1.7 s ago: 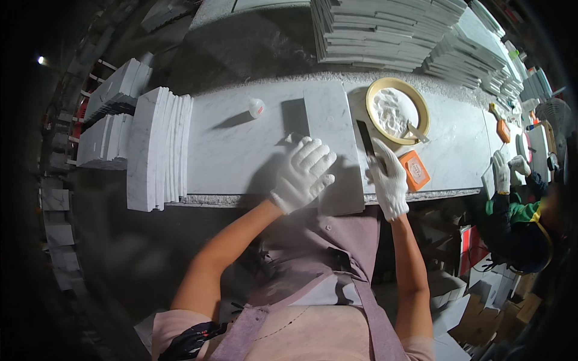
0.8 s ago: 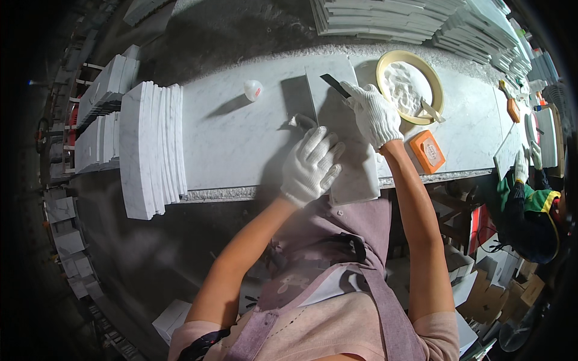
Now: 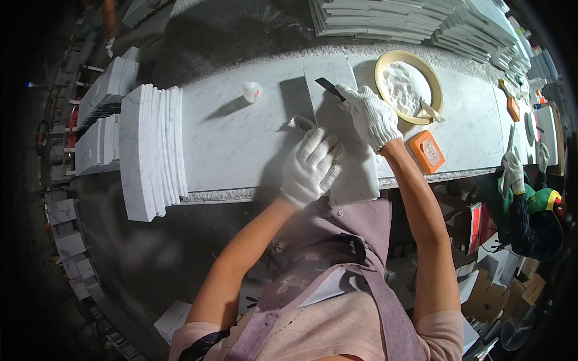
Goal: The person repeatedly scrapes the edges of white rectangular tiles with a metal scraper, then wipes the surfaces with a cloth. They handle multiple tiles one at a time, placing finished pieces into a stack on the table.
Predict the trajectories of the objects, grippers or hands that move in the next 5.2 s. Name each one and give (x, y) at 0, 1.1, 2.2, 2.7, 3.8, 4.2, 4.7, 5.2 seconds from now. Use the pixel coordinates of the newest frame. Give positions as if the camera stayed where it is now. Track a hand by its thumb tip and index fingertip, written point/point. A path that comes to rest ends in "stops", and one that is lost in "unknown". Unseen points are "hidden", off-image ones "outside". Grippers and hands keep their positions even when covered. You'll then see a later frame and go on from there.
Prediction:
metal scraper blade: (331, 88) (394, 164) (404, 195) (401, 202) (397, 197) (398, 199) (399, 190) (375, 120)
left hand: (336, 167)/(338, 147) (345, 167)/(348, 146) (345, 247)/(351, 231) (335, 236)/(335, 220) (359, 239)/(364, 218) (352, 150)/(351, 122) (352, 105)/(344, 87) (348, 173)/(347, 148)
right hand: (351, 104)/(339, 88) (400, 183)/(398, 164) (403, 210)/(394, 202) (392, 213)/(387, 211) (390, 210)/(382, 212) (393, 211)/(385, 214) (395, 203)/(388, 201) (380, 143)/(381, 127)

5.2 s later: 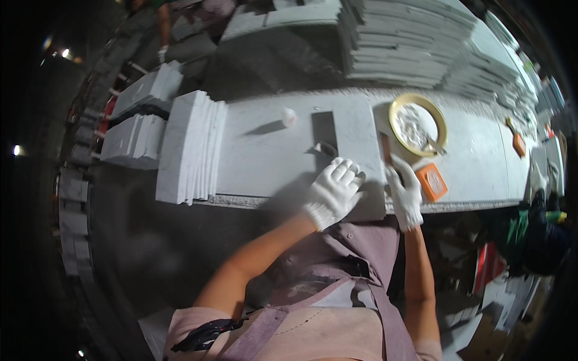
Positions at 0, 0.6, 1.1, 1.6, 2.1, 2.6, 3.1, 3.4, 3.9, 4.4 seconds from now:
metal scraper blade: (387, 150) (358, 122) (353, 127) (353, 121) (350, 127) (353, 139) (361, 208) (369, 217) (370, 224) (385, 235)
small crumpled cloth scrap: (326, 149) (326, 149) (326, 149) (326, 149) (327, 149) (326, 148) (360, 131) (361, 124) (368, 129) (332, 126)
left hand: (361, 195)/(362, 173) (354, 209)/(361, 196) (354, 210)/(359, 195) (350, 204)/(356, 192) (323, 150)/(320, 139) (317, 145)/(319, 148) (352, 137)/(350, 135) (358, 135)/(351, 135) (362, 138)/(356, 134) (324, 135)/(323, 134)
right hand: (390, 169)/(392, 157) (369, 137)/(363, 121) (368, 137)/(361, 129) (365, 133)/(356, 120) (365, 134)/(356, 123) (373, 146)/(361, 133) (372, 225)/(370, 205) (376, 232)/(375, 214) (378, 238)/(378, 222) (390, 245)/(383, 243)

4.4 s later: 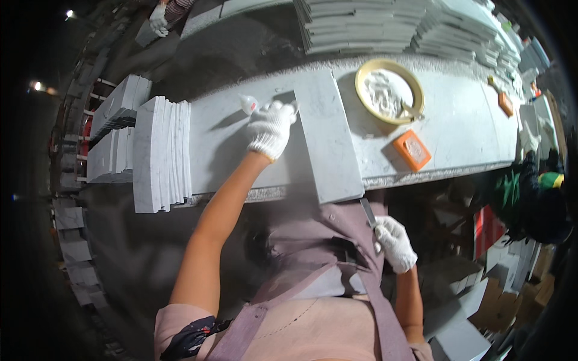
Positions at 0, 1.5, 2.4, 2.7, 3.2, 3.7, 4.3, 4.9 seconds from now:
metal scraper blade: (368, 213) (386, 183) (385, 179) (375, 170) (381, 182) (377, 179) (354, 195) (348, 207)
white rectangular marble tile: (328, 134) (328, 134) (328, 134) (328, 134) (328, 134) (328, 134) (328, 134) (328, 168)
small crumpled cloth scrap: (294, 106) (275, 140) stops
left hand: (289, 117)/(288, 116) (345, 239)/(352, 222) (324, 158)/(321, 147) (315, 179)/(314, 165) (332, 96)/(330, 89) (331, 95)/(327, 81) (328, 103)/(318, 94) (330, 133)/(330, 112)
right hand: (375, 223)/(368, 222) (390, 186)/(384, 182) (384, 192)/(379, 189) (374, 186)/(369, 183) (379, 195)/(374, 194) (376, 192)/(374, 185) (356, 206)/(355, 198) (352, 222)/(354, 209)

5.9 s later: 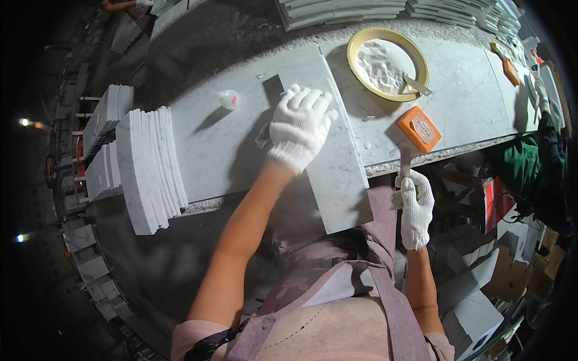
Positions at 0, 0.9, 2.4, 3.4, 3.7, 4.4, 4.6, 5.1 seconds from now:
metal scraper blade: (406, 162) (334, 96) (378, 80) (342, 95) (366, 107) (337, 95) (329, 92) (319, 91)
small white glue bottle with red label: (229, 99) (229, 99) (229, 99) (229, 99) (229, 99) (252, 104) (301, 132) (301, 134)
left hand: (333, 116)/(330, 99) (325, 167)/(328, 154) (324, 168)/(324, 157) (324, 167)/(324, 156) (289, 147)/(274, 136) (266, 111)/(260, 105) (307, 133)/(297, 119) (307, 136)/(302, 125)
right hand: (406, 178)/(402, 172) (352, 108)/(347, 97) (392, 87)/(387, 84) (360, 108)/(361, 94) (366, 130)/(363, 129) (352, 107)/(348, 90) (349, 105)/(337, 87) (336, 93)/(327, 89)

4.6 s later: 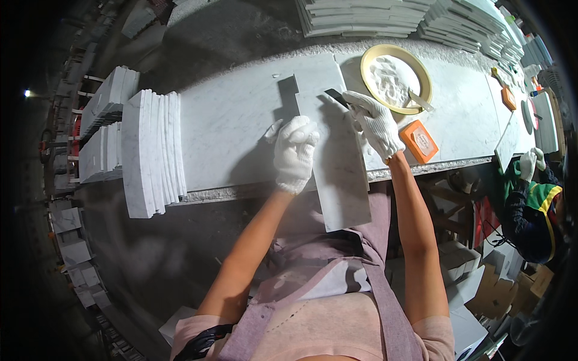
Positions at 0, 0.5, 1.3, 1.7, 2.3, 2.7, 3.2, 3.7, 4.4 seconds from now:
metal scraper blade: (339, 98) (329, 96) (369, 112) (372, 116) (371, 116) (371, 115) (372, 116) (372, 117) (399, 161)
small white glue bottle with red label: (309, 132) (309, 134) (296, 104) (299, 97) (304, 95) (306, 94) (308, 95) (296, 92) (240, 91)
left hand: (314, 134)/(307, 119) (313, 136)/(311, 125) (299, 111)/(294, 96) (292, 104)/(295, 84) (291, 99)/(297, 83) (295, 97)/(300, 83) (295, 96)/(302, 83) (292, 100)/(288, 83) (254, 94)/(244, 93)
right hand: (355, 113)/(346, 95) (345, 100)/(336, 95) (380, 125)/(379, 109) (383, 133)/(382, 118) (381, 134)/(380, 117) (381, 134)/(380, 117) (380, 134)/(380, 117) (384, 134)/(383, 118) (400, 171)/(400, 155)

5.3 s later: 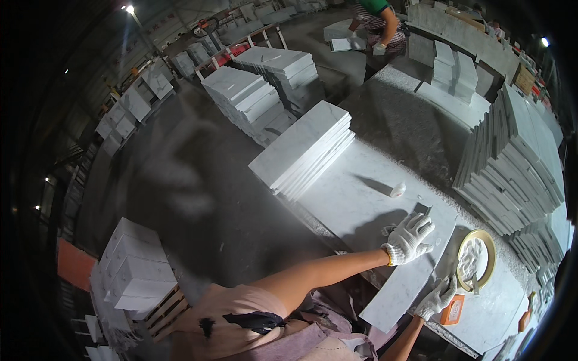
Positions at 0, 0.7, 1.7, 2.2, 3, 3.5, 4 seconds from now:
metal scraper blade: hidden (447, 270) (447, 267) (448, 267) (401, 291) (405, 298) (414, 326)
white rectangular marble tile: (404, 282) (404, 282) (404, 282) (404, 282) (404, 275) (402, 273) (440, 263)
left hand: (429, 249)/(433, 225) (428, 250)/(438, 226) (433, 247)/(442, 228) (400, 264)/(402, 240) (387, 287)/(373, 278) (381, 274)/(377, 262) (429, 263)/(430, 256)
right hand: (446, 282)/(453, 277) (442, 278)/(450, 274) (441, 279)/(449, 273) (444, 276)/(451, 274) (402, 302)/(409, 297) (405, 308)/(410, 301) (409, 334)/(409, 330)

